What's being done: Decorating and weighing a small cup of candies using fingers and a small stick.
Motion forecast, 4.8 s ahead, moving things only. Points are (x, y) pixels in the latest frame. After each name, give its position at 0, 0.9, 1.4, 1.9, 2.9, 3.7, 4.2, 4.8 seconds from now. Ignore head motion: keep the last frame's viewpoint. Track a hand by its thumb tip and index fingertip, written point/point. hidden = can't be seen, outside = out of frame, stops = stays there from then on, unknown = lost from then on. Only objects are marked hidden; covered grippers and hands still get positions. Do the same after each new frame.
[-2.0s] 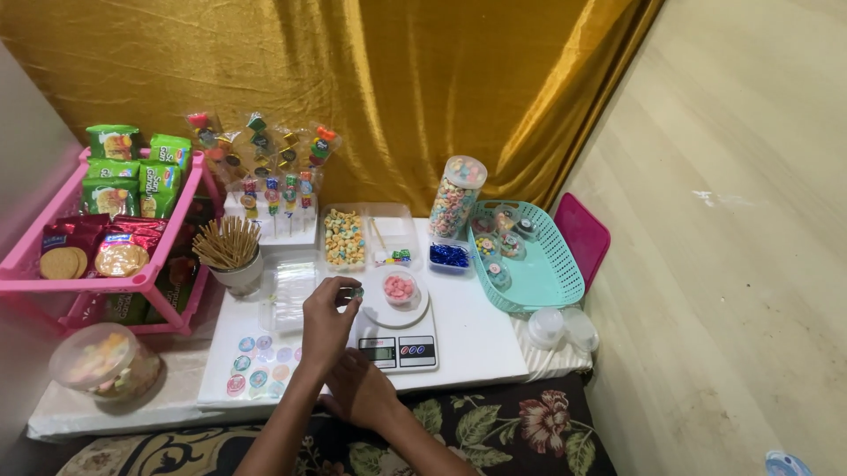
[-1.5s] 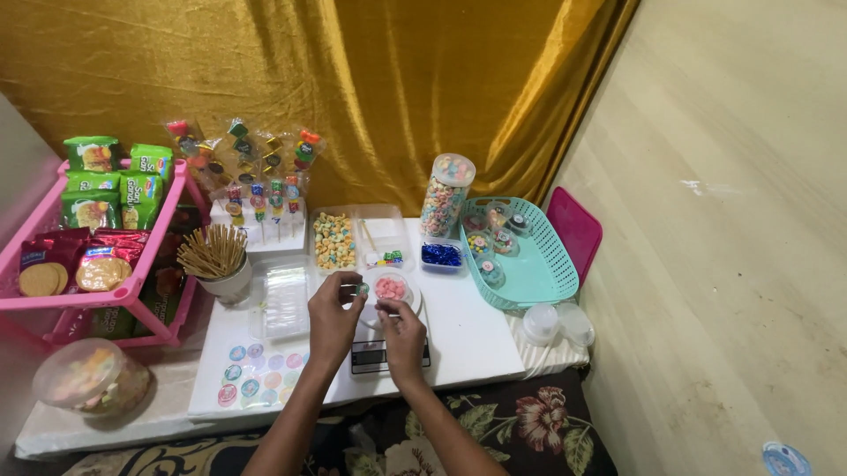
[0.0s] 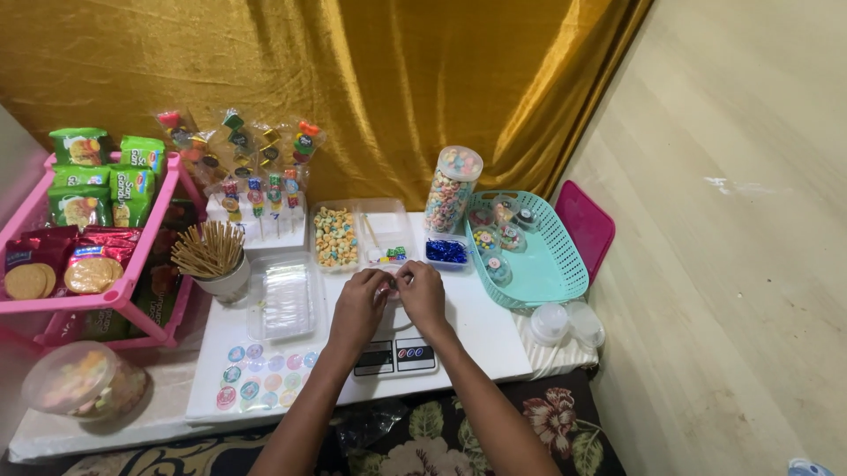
crumpled clear plastic wrapper: (365, 424) (365, 424) (365, 424) (365, 424) (365, 424) (367, 434) (369, 432) (586, 402)
left hand: (386, 294)/(393, 285) (377, 293)/(377, 276) (380, 297)/(381, 278) (383, 294)/(384, 286) stops
right hand: (400, 282)/(399, 283) (398, 280)/(397, 281) (393, 281)/(391, 282) (391, 282)/(394, 271) (388, 296)/(389, 290) (377, 436)/(372, 425) (392, 445)/(378, 435) (608, 414)/(614, 423)

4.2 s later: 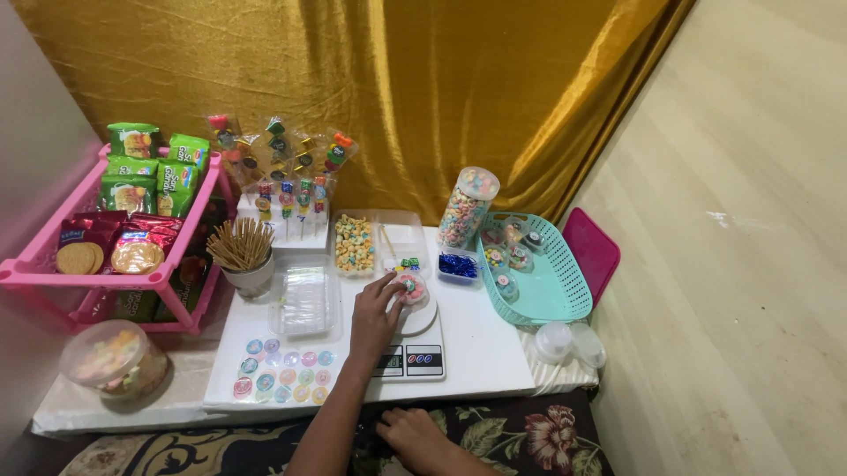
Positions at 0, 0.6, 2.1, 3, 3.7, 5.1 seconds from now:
small clear cup of pink candies: (410, 290) (411, 291) (515, 272) (508, 279) (531, 282) (523, 276)
round green sticker: (412, 286) (413, 288) hidden (509, 275) (533, 278) hidden
crumpled clear plastic wrapper: (375, 430) (585, 413) hidden hidden hidden hidden
right hand: (398, 442)/(385, 431) (606, 423)/(612, 433) (504, 279)/(512, 268) (512, 282)/(515, 277) (549, 275)/(542, 273) (525, 284)/(526, 269)

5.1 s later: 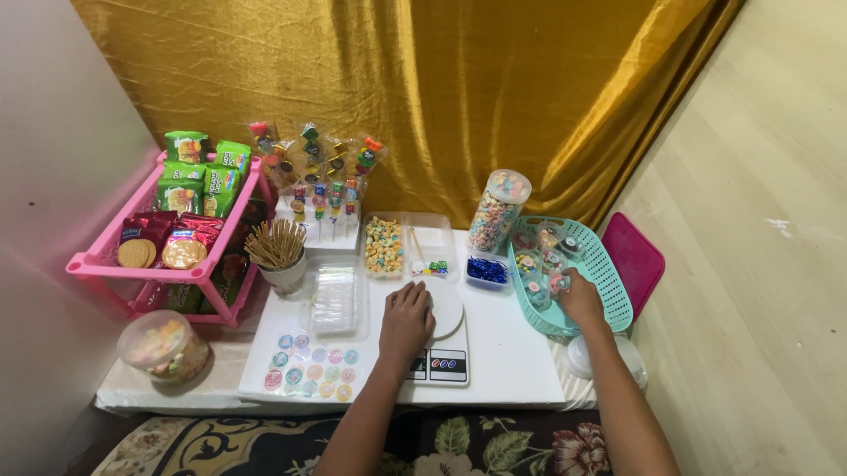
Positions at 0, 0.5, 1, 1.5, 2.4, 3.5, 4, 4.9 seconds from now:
small clear cup with hinged lid: (578, 353) (578, 353) (586, 347) (588, 349) (470, 298) (442, 307) (440, 300) (467, 310)
left hand: (429, 308)/(429, 295) (430, 310)/(431, 297) (429, 312)/(429, 295) (428, 312)/(428, 294) (426, 310)/(429, 297) (419, 319)/(417, 274) (419, 322)/(419, 274) (444, 326)/(446, 277)
right hand: (561, 292)/(563, 276) (497, 327)/(498, 303) (572, 343)/(599, 323) (582, 347)/(607, 327) (465, 314)/(467, 285) (440, 307)/(447, 304) (440, 307)/(443, 290) unknown

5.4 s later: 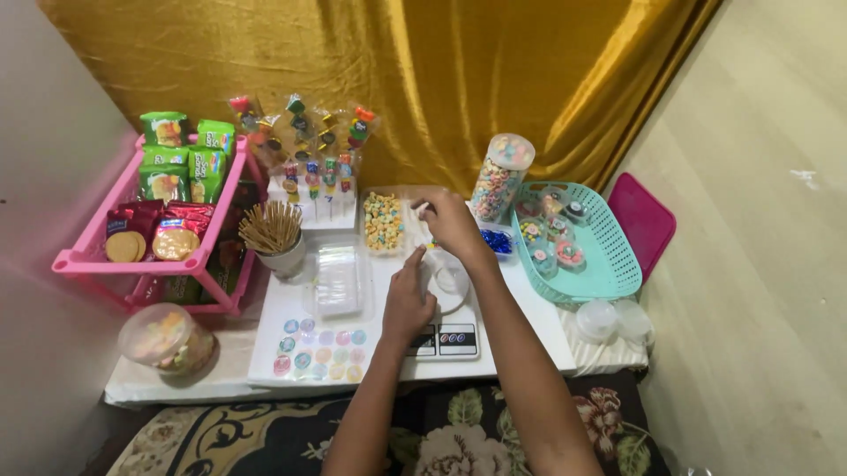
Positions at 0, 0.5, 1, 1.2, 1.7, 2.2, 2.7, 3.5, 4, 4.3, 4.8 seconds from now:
small clear cup with hinged lid: (450, 280) (440, 273) stops
small wooden stick tongs: (422, 212) (414, 212) (425, 201) (424, 200) (407, 215) (404, 213) (402, 215) (454, 255) (411, 214) (397, 215) (440, 232)
left hand: (426, 299)/(422, 251) (417, 277)/(415, 247) (414, 270)/(416, 251) (412, 269)/(415, 252) (412, 270)/(414, 252) stops
right hand: (422, 216)/(412, 210) (432, 236)/(414, 229) (433, 205)/(422, 199) (431, 201)/(420, 196) (414, 218)/(405, 214) (414, 213)/(406, 214) (413, 217)/(404, 217) (467, 251)/(454, 254) (419, 213)/(410, 215) (407, 213)/(398, 216) (452, 226)/(438, 229)

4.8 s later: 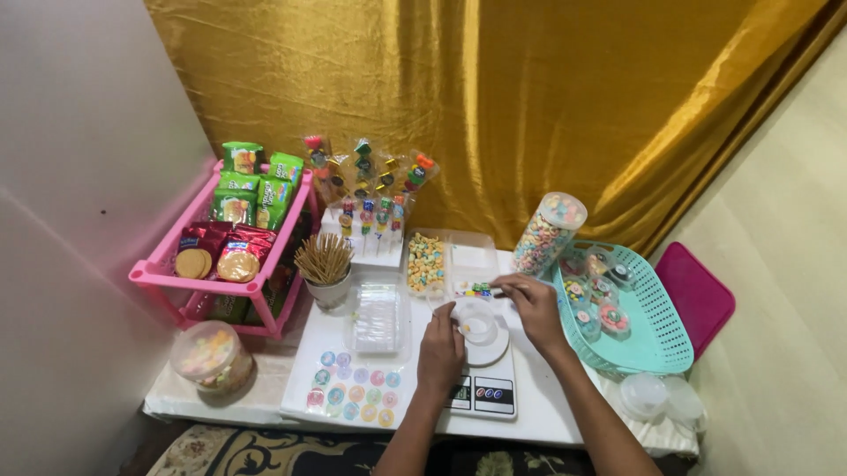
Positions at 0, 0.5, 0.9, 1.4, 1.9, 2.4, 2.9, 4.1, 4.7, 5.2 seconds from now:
small wooden stick tongs: (492, 290) (472, 261) (446, 258) (473, 262) (440, 259) (480, 266) (451, 261) (447, 256) (453, 250) (508, 294)
right hand: (502, 284)/(488, 285) (480, 260)/(472, 260) (453, 258)/(446, 258) (484, 258)/(473, 259) (445, 257)/(439, 261) (491, 264)/(480, 264) (456, 260)/(448, 261) (451, 256)/(444, 258) (459, 253)/(450, 253) (526, 293)/(512, 291)

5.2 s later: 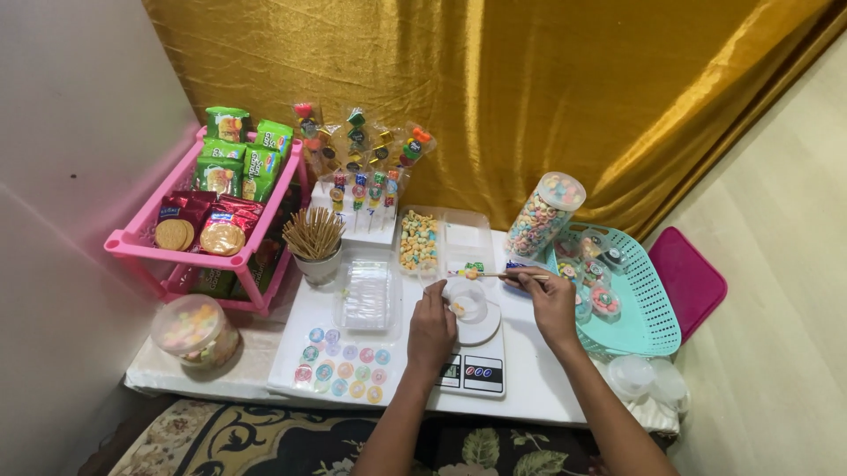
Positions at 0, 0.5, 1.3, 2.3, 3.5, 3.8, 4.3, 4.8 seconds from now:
small wooden stick tongs: (503, 275) (491, 301) (443, 235) (444, 240) (512, 327) (512, 322) (506, 313) (445, 251)
left hand: (445, 308)/(446, 280) (444, 309)/(446, 280) (440, 306)/(442, 278) (434, 299)/(428, 277) (426, 296)/(425, 280) (429, 307)/(420, 287) (432, 316)/(407, 280) (437, 315)/(415, 276)
right hand: (521, 275)/(507, 272) (498, 300)/(486, 301) (448, 236)/(442, 237) (452, 239)/(443, 235) (519, 324)/(506, 320) (516, 328)/(511, 317) (515, 323)/(509, 310) (452, 251)/(444, 251)

